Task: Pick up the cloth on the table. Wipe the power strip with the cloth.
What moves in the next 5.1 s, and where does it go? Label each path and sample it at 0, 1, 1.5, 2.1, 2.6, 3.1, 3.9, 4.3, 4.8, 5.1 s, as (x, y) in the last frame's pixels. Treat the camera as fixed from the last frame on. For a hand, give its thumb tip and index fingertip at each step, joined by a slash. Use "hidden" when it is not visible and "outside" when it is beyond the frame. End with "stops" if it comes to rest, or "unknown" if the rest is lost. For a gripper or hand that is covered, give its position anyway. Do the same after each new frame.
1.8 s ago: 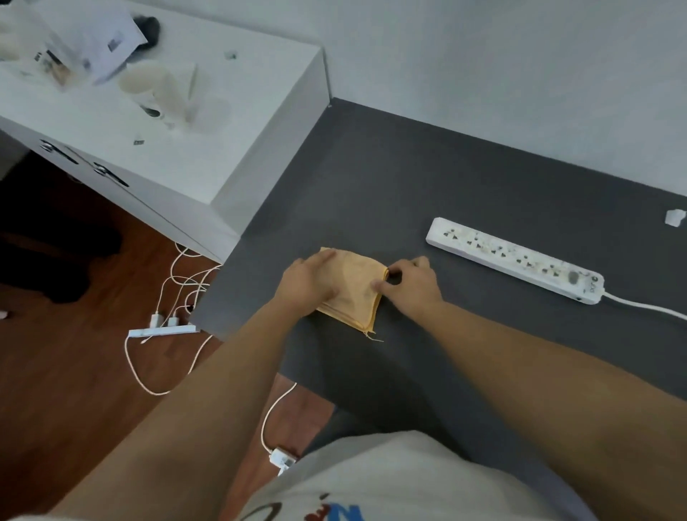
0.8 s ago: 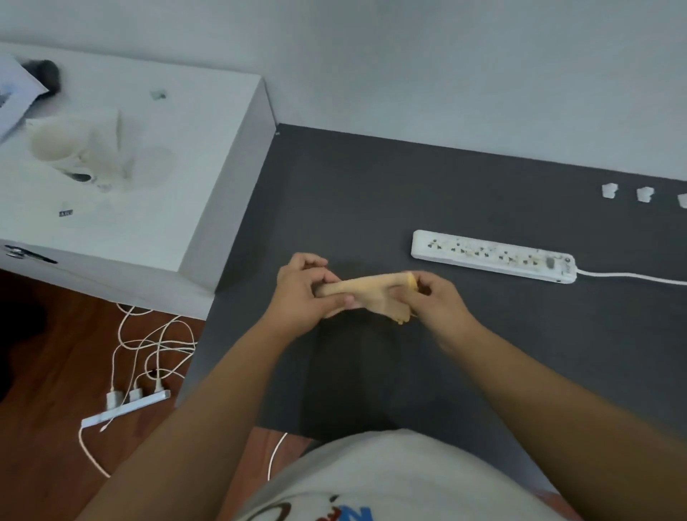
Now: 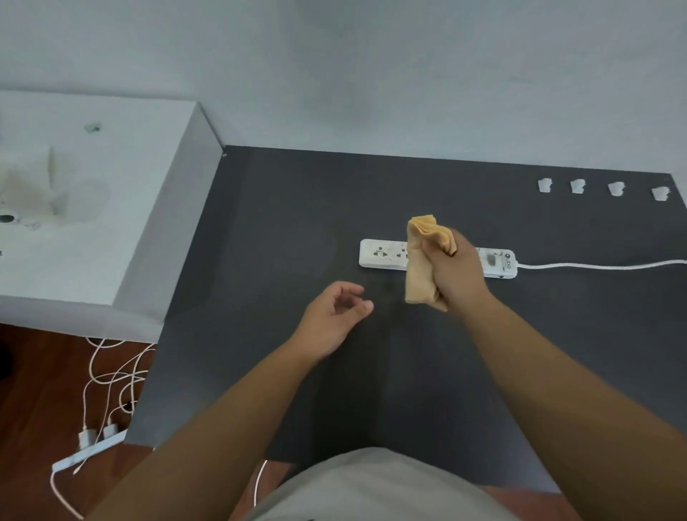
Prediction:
yellow cloth: (423, 261) (397, 256) (404, 251) (422, 253) (406, 280) (404, 270) (382, 253) (376, 258) (426, 253) (428, 257)
left hand: (370, 304)/(364, 294) (364, 266)/(360, 222) (364, 266)/(362, 225) (364, 266)/(368, 233) (364, 266)/(367, 232) (364, 266)/(367, 232) (363, 269)/(359, 221) (363, 268)/(356, 217) (365, 266)/(368, 233) (383, 264)/(379, 228)
right hand: (427, 240)/(423, 232) (403, 253)/(385, 246) (415, 251)/(394, 240) (433, 255)/(414, 237) (413, 282)/(396, 257) (407, 271)/(398, 245) (394, 253)/(373, 244) (389, 257)/(371, 251) (435, 254)/(420, 233) (437, 259)/(419, 237)

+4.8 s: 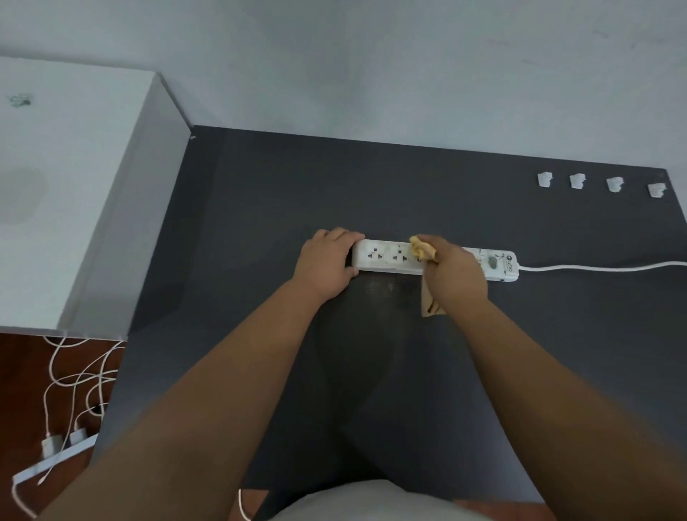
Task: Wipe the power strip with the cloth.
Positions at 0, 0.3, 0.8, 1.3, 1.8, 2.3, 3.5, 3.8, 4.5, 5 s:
yellow cloth: (424, 256) (428, 261) (431, 273) (437, 274) (463, 262) (448, 279) (446, 281) (474, 272) (442, 273) (497, 259)
left hand: (357, 269)/(361, 232) (378, 268)/(373, 227) (398, 264)/(402, 234) (398, 264)/(401, 234) (399, 264)/(401, 233) (398, 264)/(401, 233) (399, 264)/(401, 233) (398, 263)/(401, 233) (398, 264)/(402, 234) (443, 272)/(454, 240)
right hand: (434, 257)/(418, 234) (438, 264)/(418, 239) (444, 277)/(424, 258) (447, 276)/(430, 251) (477, 270)/(462, 242) (458, 285)/(444, 258) (447, 286)/(450, 280) (480, 271)/(483, 272) (447, 274)/(447, 269) (506, 263)/(489, 245)

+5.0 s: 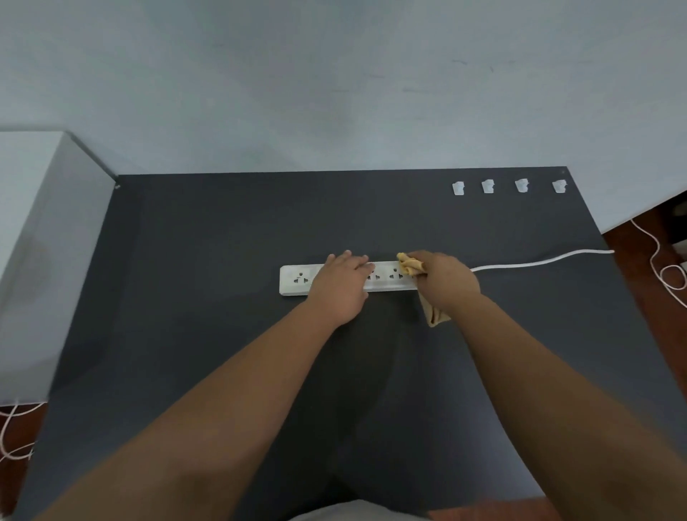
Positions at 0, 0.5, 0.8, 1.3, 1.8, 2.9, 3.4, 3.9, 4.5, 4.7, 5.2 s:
yellow cloth: (414, 269) (422, 273) (436, 271) (435, 266) (438, 278) (426, 312) (419, 283) (412, 299) (450, 277) (455, 276) (458, 276)
left hand: (366, 288)/(373, 256) (361, 283)/(371, 257) (361, 284)/(370, 259) (361, 285)/(371, 259) (361, 288)/(372, 262) (362, 288)/(371, 263) (363, 288)/(371, 262) (361, 288)/(370, 262) (430, 289)/(431, 257) (427, 286)/(431, 260) (423, 283)/(428, 258)
right hand: (422, 271)/(406, 256) (431, 275)/(411, 255) (444, 271)/(426, 255) (447, 272)/(431, 249) (447, 279)/(433, 256) (433, 315)/(416, 285) (431, 292)/(418, 262) (418, 307)/(403, 275) (460, 280)/(448, 271) (468, 281)/(456, 277) (474, 281)/(461, 275)

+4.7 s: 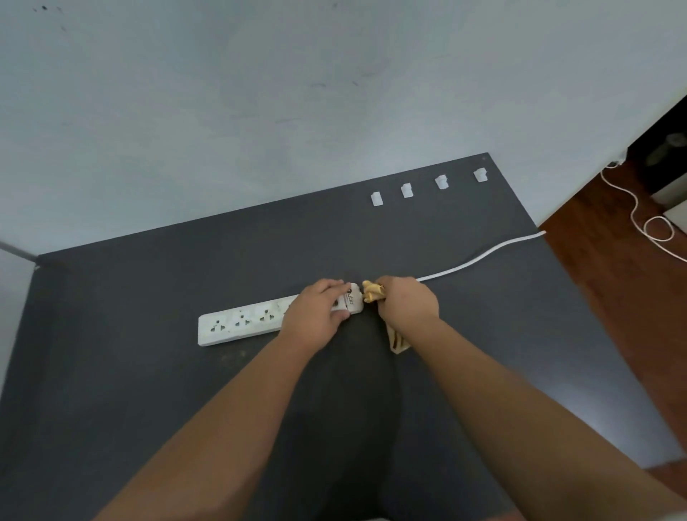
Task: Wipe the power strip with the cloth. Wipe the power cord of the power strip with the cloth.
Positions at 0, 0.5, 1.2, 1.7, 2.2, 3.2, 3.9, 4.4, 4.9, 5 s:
yellow cloth: (375, 293) (380, 292) (472, 267) (464, 268) (493, 256) (455, 276) (418, 283) (538, 248) (561, 286) (551, 303)
right hand: (387, 297)/(378, 294) (396, 295)/(385, 289) (486, 272)/(472, 271) (477, 272)/(462, 269) (507, 263)/(494, 253) (468, 279)/(457, 275) (430, 286)/(413, 278) (549, 250)/(538, 253) (564, 261)/(564, 267) (554, 278)/(550, 282)

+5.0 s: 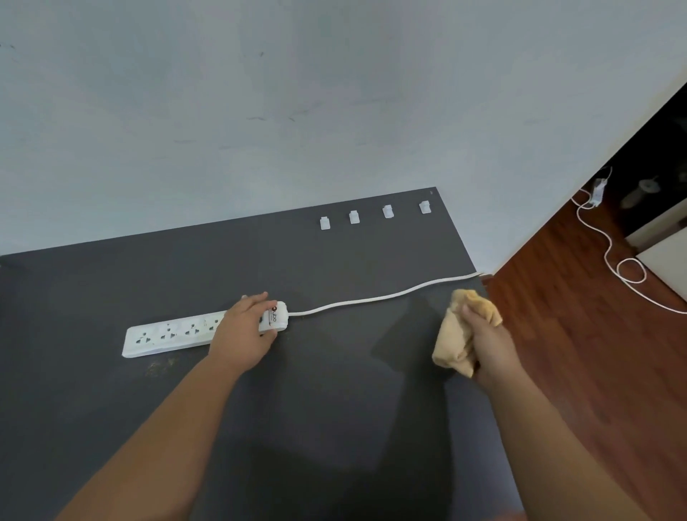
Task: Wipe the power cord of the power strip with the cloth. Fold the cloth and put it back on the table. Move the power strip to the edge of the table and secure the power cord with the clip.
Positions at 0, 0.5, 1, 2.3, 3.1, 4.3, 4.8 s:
yellow cloth: (459, 331) (394, 349) (325, 347) (19, 438) outside outside outside
left hand: (272, 331)/(276, 303) (359, 352)/(361, 333) (312, 356)/(316, 347) outside outside outside (126, 372)/(125, 329)
right hand: (462, 307)/(461, 310) (391, 318)/(383, 319) (328, 321)/(313, 330) (1, 419)/(5, 396) outside (49, 421)/(44, 390) (227, 355)/(232, 319)

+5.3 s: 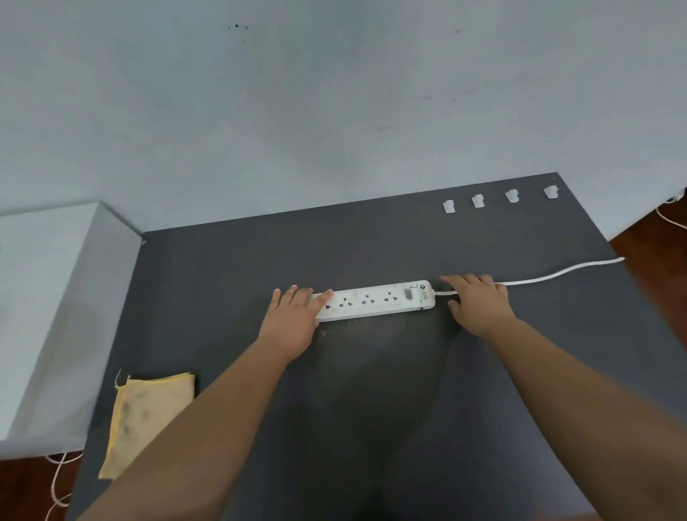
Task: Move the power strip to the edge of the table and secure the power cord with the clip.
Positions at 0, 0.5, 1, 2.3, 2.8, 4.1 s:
white power strip with cord: (361, 302) (354, 254) (339, 217) (329, 212) stops
left hand: (314, 316)/(327, 285) (305, 271)/(320, 241) (301, 234)/(299, 213) (375, 221)/(362, 202) (452, 200)/(452, 196) (455, 200)/(454, 184)
right hand: (452, 299)/(445, 276) (453, 247)/(450, 248) (423, 208)/(420, 213) (478, 217)/(473, 219) (479, 212)/(473, 213) (510, 207)/(507, 204)

